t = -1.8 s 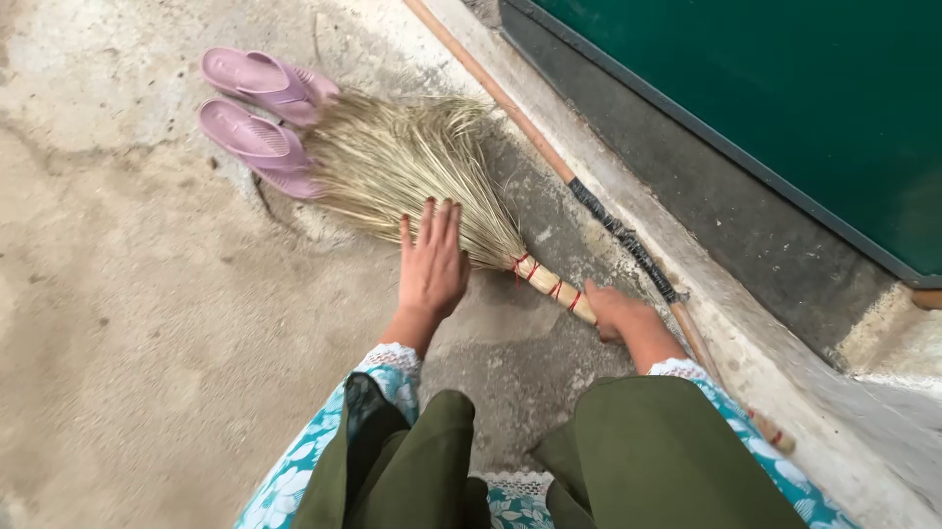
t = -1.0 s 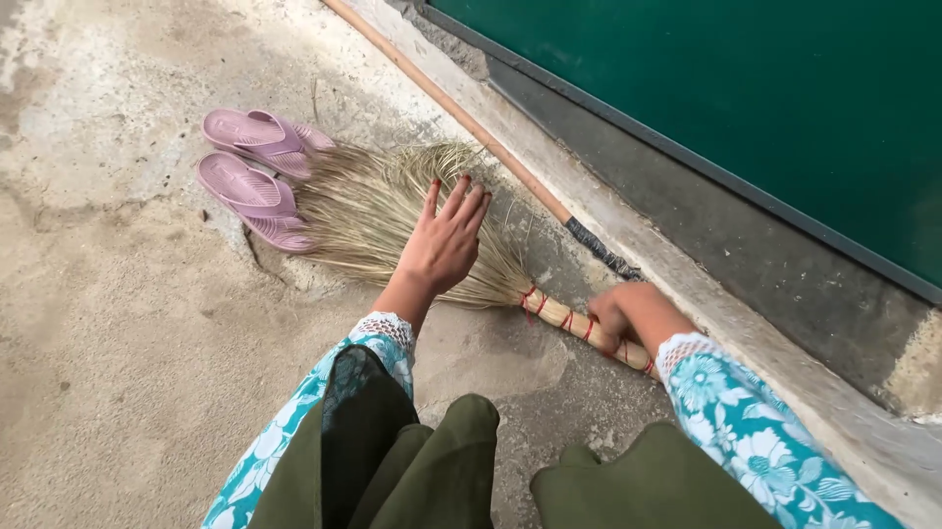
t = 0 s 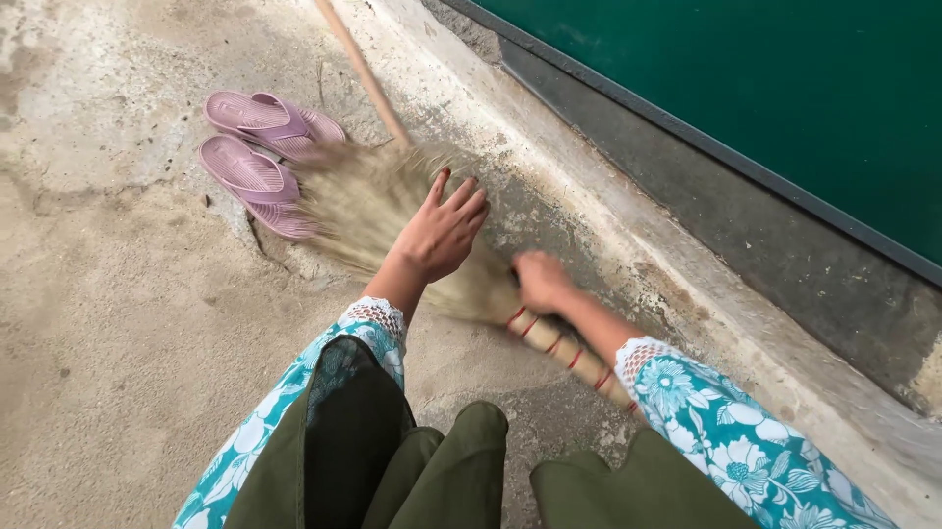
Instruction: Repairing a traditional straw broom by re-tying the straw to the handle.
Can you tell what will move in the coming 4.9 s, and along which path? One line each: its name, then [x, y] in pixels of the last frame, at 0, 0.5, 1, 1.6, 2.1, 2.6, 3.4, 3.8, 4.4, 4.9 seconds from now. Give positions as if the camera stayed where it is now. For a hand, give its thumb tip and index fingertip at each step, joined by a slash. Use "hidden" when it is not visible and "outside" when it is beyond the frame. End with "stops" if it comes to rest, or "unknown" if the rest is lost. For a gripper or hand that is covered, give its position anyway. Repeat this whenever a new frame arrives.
straw broom with red ties: [471, 287] [403, 363] [409, 361] [462, 292] [484, 264] [466, 223] [462, 189] [387, 194] [332, 143] [269, 167]
peach hose with black tape: [511, 269] [431, 341] [413, 354] [413, 354] [413, 354] [414, 348] [370, 401] [357, 391] stops
pink flip-flop: [275, 123] [237, 155] [192, 160] [192, 160] [192, 160] [192, 160] [135, 181] [137, 194] stops
pink flip-flop: [256, 185] [189, 214] [158, 237] [158, 237] [158, 237] [158, 237] [93, 256] [92, 268] stops
left hand: [469, 232]/[482, 203] [459, 237]/[470, 210] [453, 229]/[459, 212] [433, 184]/[434, 140] [395, 271]/[394, 259] [349, 304]/[373, 270] [315, 339]/[299, 322] [265, 243]/[258, 239] [241, 215]/[235, 207] [250, 217]/[245, 210]
right hand: [525, 285]/[518, 272] [471, 349]/[466, 345] [466, 405]/[453, 345] [537, 322]/[529, 285] [521, 297]/[538, 280] [510, 261]/[521, 249] [500, 228]/[520, 207] [445, 242]/[458, 225] [395, 200]/[409, 183] [350, 214]/[360, 196]

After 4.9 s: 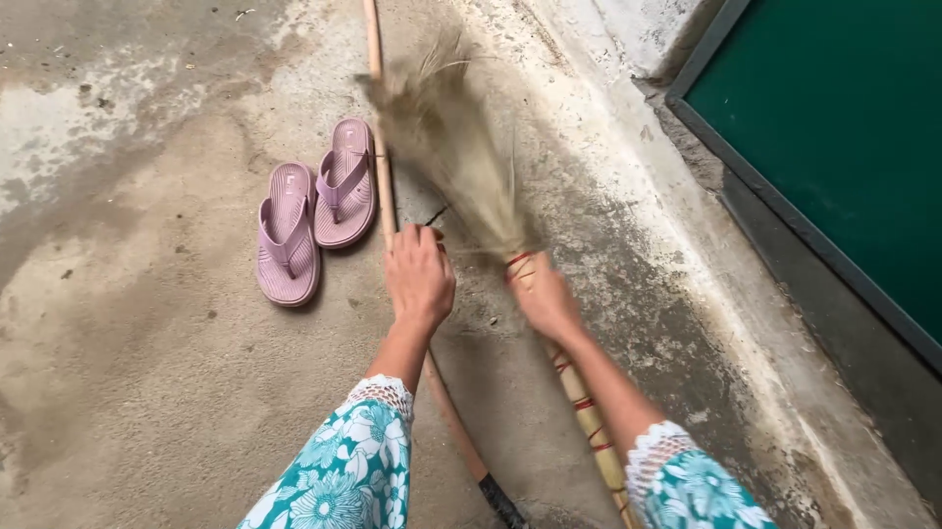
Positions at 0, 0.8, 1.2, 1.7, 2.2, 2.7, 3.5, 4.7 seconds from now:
straw broom with red ties: [500, 228] [625, 262] [571, 320] [558, 281] [548, 303] [544, 365] outside [567, 400]
left hand: [438, 247]/[436, 238] [485, 251]/[484, 239] [503, 274]/[500, 254] [424, 290]/[416, 273] [427, 302]/[423, 279] [398, 325]/[397, 303] [462, 351]/[470, 309] [410, 351]/[418, 313]
right hand: [518, 273]/[534, 259] [626, 318]/[653, 299] [574, 368]/[593, 353] [557, 331]/[580, 309] [554, 351]/[575, 345] [543, 428]/[578, 418] outside [542, 454]/[564, 456]

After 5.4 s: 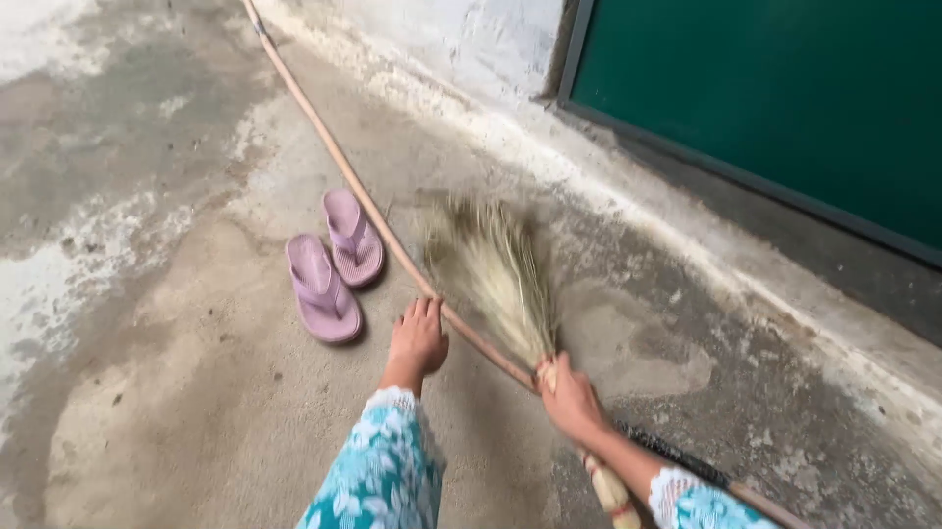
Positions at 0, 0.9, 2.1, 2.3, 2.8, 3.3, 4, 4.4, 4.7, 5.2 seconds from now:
straw broom with red ties: [531, 335] [511, 312] [591, 266] [629, 286] [559, 299] [610, 312] [645, 314] outside outside outside
left hand: [443, 333]/[438, 295] [445, 321]/[437, 283] [434, 297]/[424, 265] [434, 297]/[422, 260] [444, 285]/[434, 249] [446, 289]/[444, 263] [481, 307]/[490, 290] [666, 342]/[672, 316] [806, 411]/[819, 387] [810, 427]/[804, 397]
right hand: [543, 382]/[553, 375] [520, 352]/[530, 348] [607, 311]/[623, 306] [632, 321]/[651, 317] [573, 356]/[583, 334] [604, 372]/[635, 340] [658, 383]/[679, 353] outside outside outside

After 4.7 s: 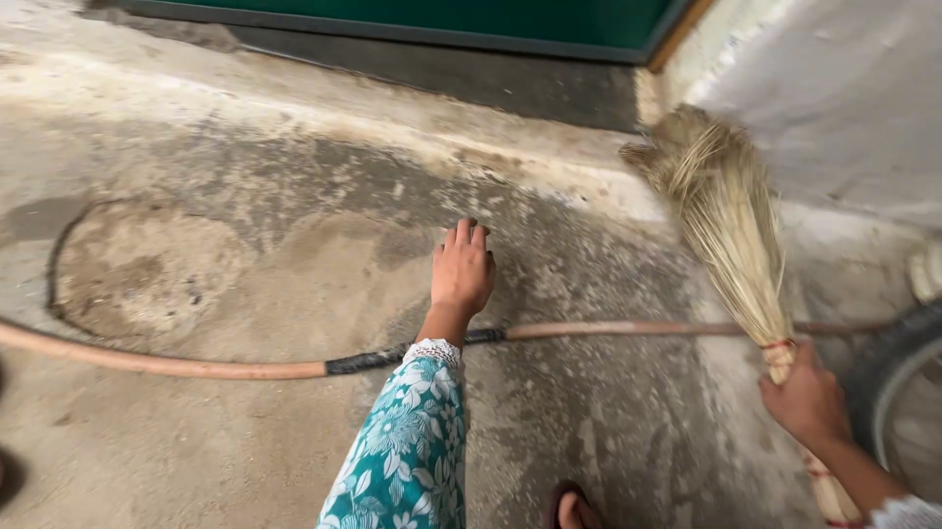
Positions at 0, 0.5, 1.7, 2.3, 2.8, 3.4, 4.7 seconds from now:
straw broom with red ties: [762, 312] [569, 327] [885, 504] [513, 316] [375, 316] [396, 303] [273, 315]
left hand: [486, 256]/[484, 233] [499, 265]/[485, 246] [824, 391]/[833, 355] [557, 262]/[536, 225] [341, 327]/[301, 300] [246, 368]/[220, 336] [230, 374]/[182, 347]
right hand: [762, 378]/[798, 358] [591, 393]/[593, 358] outside [535, 375]/[541, 331] [422, 372]/[416, 332] [433, 353]/[432, 323] [325, 359]/[315, 325]

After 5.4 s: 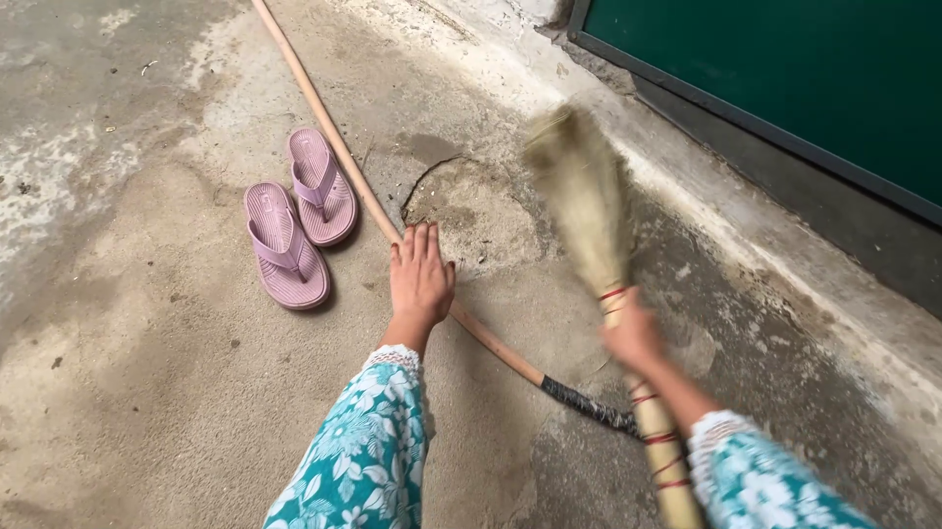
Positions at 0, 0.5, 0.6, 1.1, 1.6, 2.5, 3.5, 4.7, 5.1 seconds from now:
straw broom with red ties: [603, 264] [517, 231] [545, 215] [583, 264] [520, 236] [539, 233] [537, 261] [557, 262] [546, 306]
peach hose with black tape: [540, 381] [540, 381] [540, 381] [540, 381] [532, 382] [517, 429] [488, 417] stops
left hand: [453, 263]/[432, 224] [448, 266]/[434, 225] [452, 269]/[440, 231] [425, 268]/[415, 234] [417, 306]/[430, 277] [408, 330]/[421, 310] [391, 287]/[393, 273] [402, 273]/[400, 259] [402, 269]/[399, 254]
right hand: [608, 327]/[636, 291] [530, 300]/[543, 271] [557, 280]/[573, 255] [583, 324]/[601, 296] [544, 302]/[544, 278] [565, 271]/[576, 272] [559, 290]/[568, 297] [589, 283]/[599, 295] [581, 328]/[579, 317]

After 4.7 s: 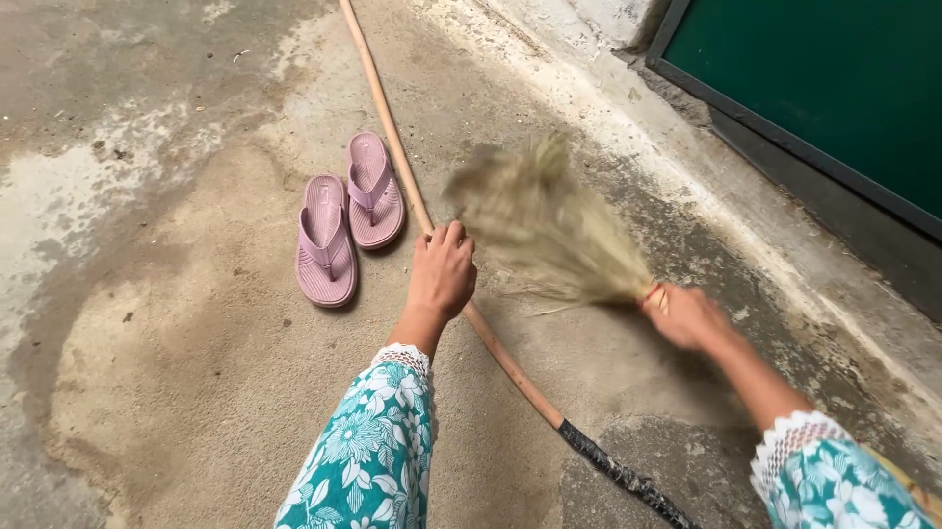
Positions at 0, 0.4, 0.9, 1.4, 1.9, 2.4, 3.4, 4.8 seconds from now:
straw broom with red ties: [615, 275] [599, 317] [598, 291] [634, 237] [711, 295] [553, 222] [593, 257] [555, 222]
left hand: [465, 265]/[464, 251] [465, 261]/[464, 246] [467, 260]/[465, 242] [464, 263]/[463, 247] [477, 248]/[475, 237] [453, 255]/[452, 227] [453, 261]/[449, 235] [454, 260]/[449, 235]
right hand: [646, 301]/[655, 314] [633, 344]/[632, 333] [624, 316]/[624, 332] [644, 280]/[660, 286] [706, 337]/[736, 345] [549, 281]/[568, 260] [584, 315]/[611, 293] [568, 281]/[580, 258]

